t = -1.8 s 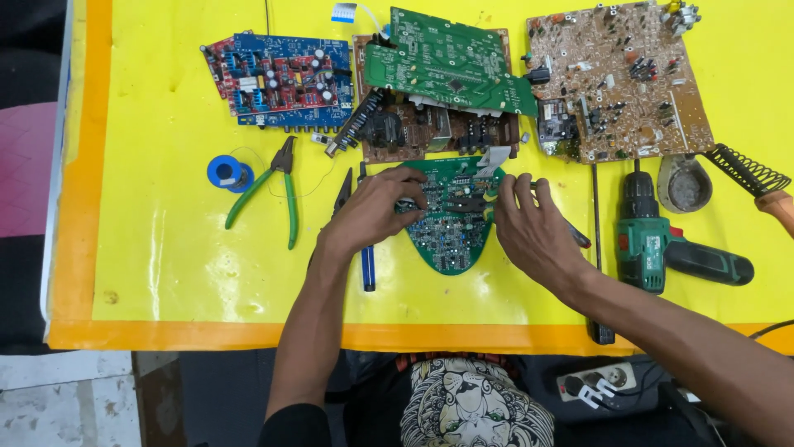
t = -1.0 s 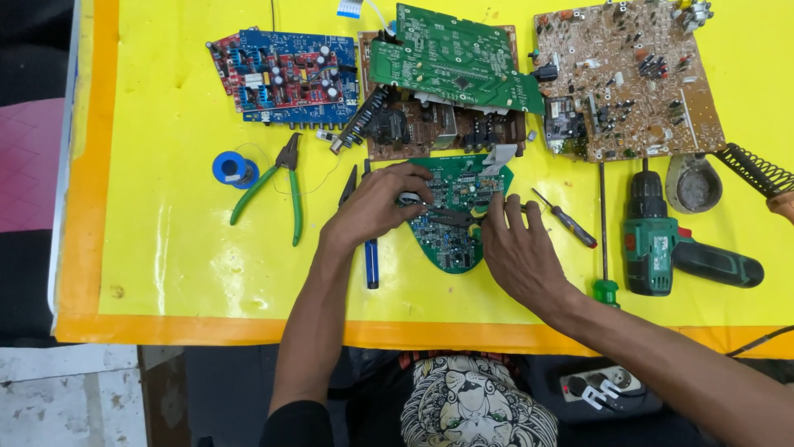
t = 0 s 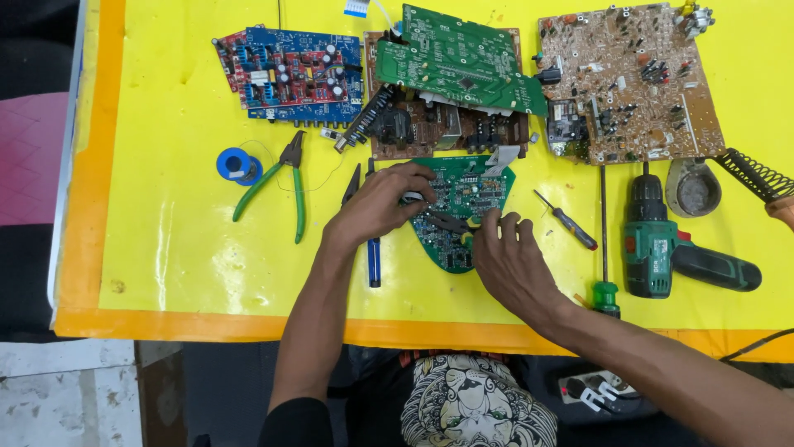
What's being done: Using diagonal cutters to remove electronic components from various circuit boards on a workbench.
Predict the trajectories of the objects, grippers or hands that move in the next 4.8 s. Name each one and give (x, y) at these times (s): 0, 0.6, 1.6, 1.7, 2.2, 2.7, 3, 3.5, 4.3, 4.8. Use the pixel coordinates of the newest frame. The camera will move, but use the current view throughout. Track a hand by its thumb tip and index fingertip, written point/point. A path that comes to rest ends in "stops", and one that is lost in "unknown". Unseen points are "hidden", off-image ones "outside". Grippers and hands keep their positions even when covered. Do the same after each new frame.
pliers with green and yellow handles: (470, 230) (479, 229) (478, 230) (498, 220) (486, 222) (482, 219) (485, 208) (509, 201) (518, 206) (522, 207)
left hand: (425, 204)/(433, 199) (423, 205)/(434, 200) (423, 209)/(435, 201) (427, 212)/(436, 199) (440, 207)/(442, 200) (437, 210)/(441, 201) (441, 211)/(441, 204) (444, 212)/(440, 200) (447, 207)/(439, 199) (450, 209)/(439, 199)
right hand: (487, 246)/(497, 240) (494, 253)/(504, 243) (488, 254)/(500, 247) (506, 248)/(518, 238) (500, 242)/(512, 227) (497, 237)/(510, 222) (505, 214)/(516, 199) (534, 219)/(535, 204) (538, 220)/(543, 210) (549, 220)/(551, 210)

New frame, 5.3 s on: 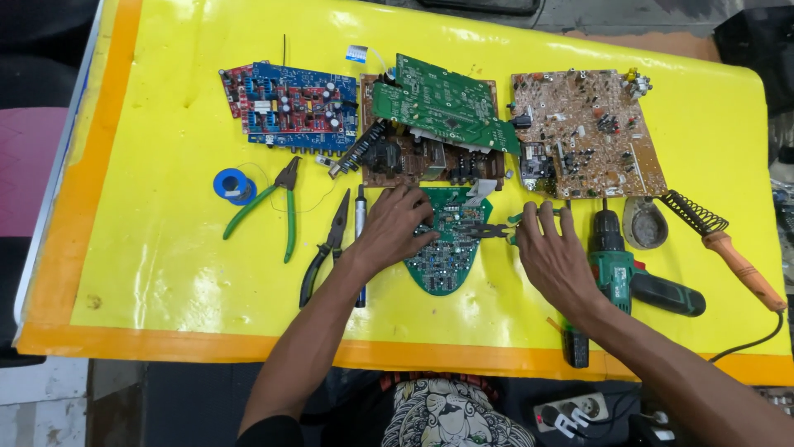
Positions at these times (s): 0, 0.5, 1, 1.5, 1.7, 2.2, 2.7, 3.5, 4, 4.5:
pliers with green and yellow handles: (510, 231) (508, 226) (506, 230) (513, 228) (510, 228) (511, 228) (508, 228) (526, 227) (517, 226) (520, 225)
right hand: (533, 242)/(532, 229) (531, 234)/(534, 227) (529, 239)/(532, 233) (535, 237)/(535, 225) (533, 238)/(533, 227) (533, 237)/(534, 229) (529, 236)/(533, 226) (546, 235)/(549, 229) stops

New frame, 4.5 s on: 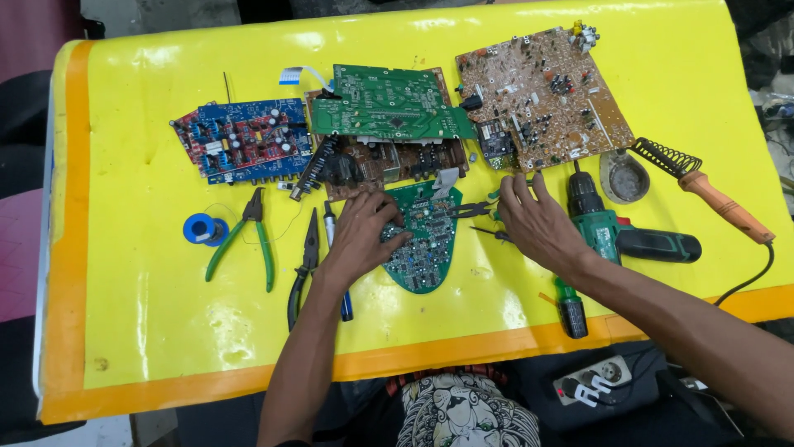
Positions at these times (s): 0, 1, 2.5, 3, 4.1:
pliers with green and yellow handles: (493, 206) (460, 315) (526, 244) (478, 282) (472, 271)
small dark-handled screwdriver: (496, 235) (445, 337) (526, 222) stops
left hand: (406, 234)/(397, 227) (408, 236)/(398, 223) (403, 238)/(395, 228) (410, 251)/(401, 234) (407, 250)/(407, 249)
right hand: (512, 214)/(517, 203) (464, 332)/(462, 315) (529, 255)/(505, 251) (500, 287)/(471, 308) (494, 269)/(474, 296)

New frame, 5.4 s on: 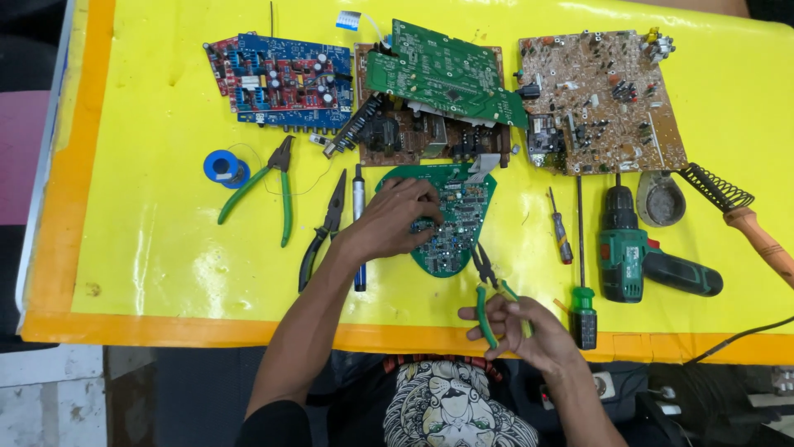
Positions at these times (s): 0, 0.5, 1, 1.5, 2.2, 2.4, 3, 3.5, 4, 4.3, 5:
pliers with green and yellow handles: (494, 284) (457, 275) (454, 266) (456, 259) (463, 277) (471, 285) (468, 286) (472, 288) (499, 292) (511, 277) (511, 269)
right hand: (507, 307)/(485, 313) (475, 297)/(447, 296) (475, 279)/(450, 287) (472, 262)/(453, 271) (480, 297)/(452, 299) (489, 305)/(459, 309) (485, 308)/(460, 311) (488, 306)/(469, 311) (518, 315)/(488, 322) (542, 293)/(516, 305) (535, 280)/(522, 290)

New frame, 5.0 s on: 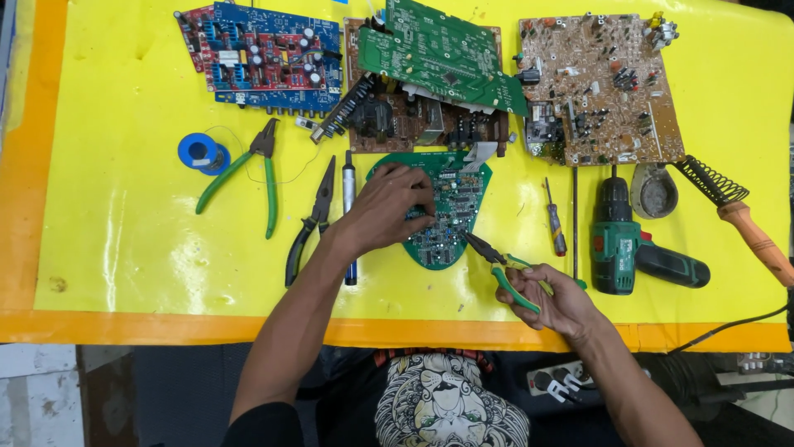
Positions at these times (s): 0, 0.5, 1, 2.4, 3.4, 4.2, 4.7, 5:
pliers with green and yellow handles: (502, 262) (503, 265) (509, 279) (512, 258) (506, 253) stops
left hand: (431, 220)/(426, 218) (431, 221)/(426, 217) (432, 221)/(426, 218) (464, 234)/(461, 230) (465, 234)/(462, 231) (455, 240)/(464, 229) stops
right hand: (526, 273)/(513, 283) (520, 276)/(512, 289) (526, 300)/(508, 301) (536, 271)/(531, 258) (535, 269)/(527, 257) (528, 263)/(521, 242) stops

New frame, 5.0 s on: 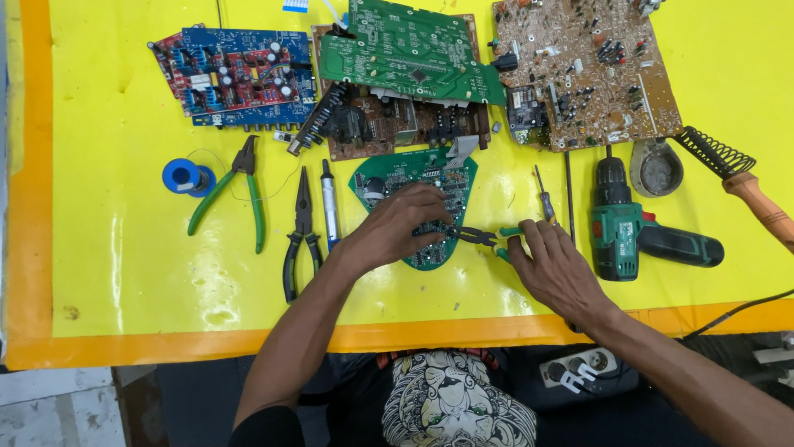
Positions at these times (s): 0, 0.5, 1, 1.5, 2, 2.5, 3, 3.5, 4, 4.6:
pliers with green and yellow handles: (499, 241) (520, 225) (493, 218) (498, 205) (494, 193) (490, 193) (488, 193) (492, 200) stops
left hand: (442, 238)/(447, 225) (438, 219)/(439, 196) (434, 215)/(432, 198) (430, 210)/(427, 198) (430, 200)/(426, 194) (427, 203)/(425, 195) (421, 208)/(422, 196) stops
right hand: (518, 249)/(513, 238) (528, 247)/(525, 232) (486, 247)/(513, 232) (509, 219)/(514, 207) (521, 204)/(518, 189) (516, 199)/(518, 192) (516, 202)/(515, 189) (518, 213)/(511, 193) (516, 212)/(506, 191) (511, 211)/(513, 196)

